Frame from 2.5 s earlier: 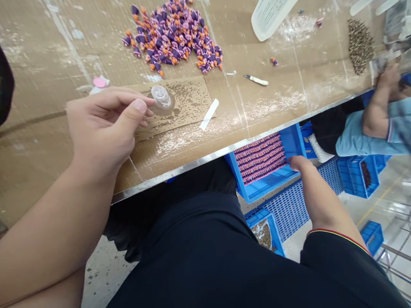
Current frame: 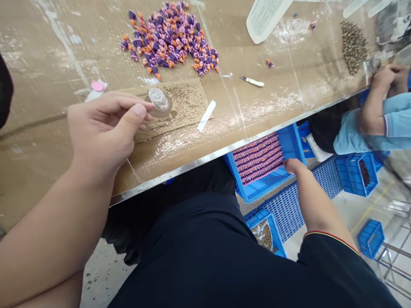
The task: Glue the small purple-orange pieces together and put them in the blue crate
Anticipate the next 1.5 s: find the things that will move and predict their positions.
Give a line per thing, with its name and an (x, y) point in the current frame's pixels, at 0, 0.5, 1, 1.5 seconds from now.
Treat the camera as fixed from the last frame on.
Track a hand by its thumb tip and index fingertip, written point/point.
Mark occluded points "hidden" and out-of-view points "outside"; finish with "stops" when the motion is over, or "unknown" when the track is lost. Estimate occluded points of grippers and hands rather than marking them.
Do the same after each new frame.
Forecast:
right hand: (282, 166)/(281, 165) (270, 171)/(269, 168) (281, 169)/(283, 164) (261, 158)/(262, 160)

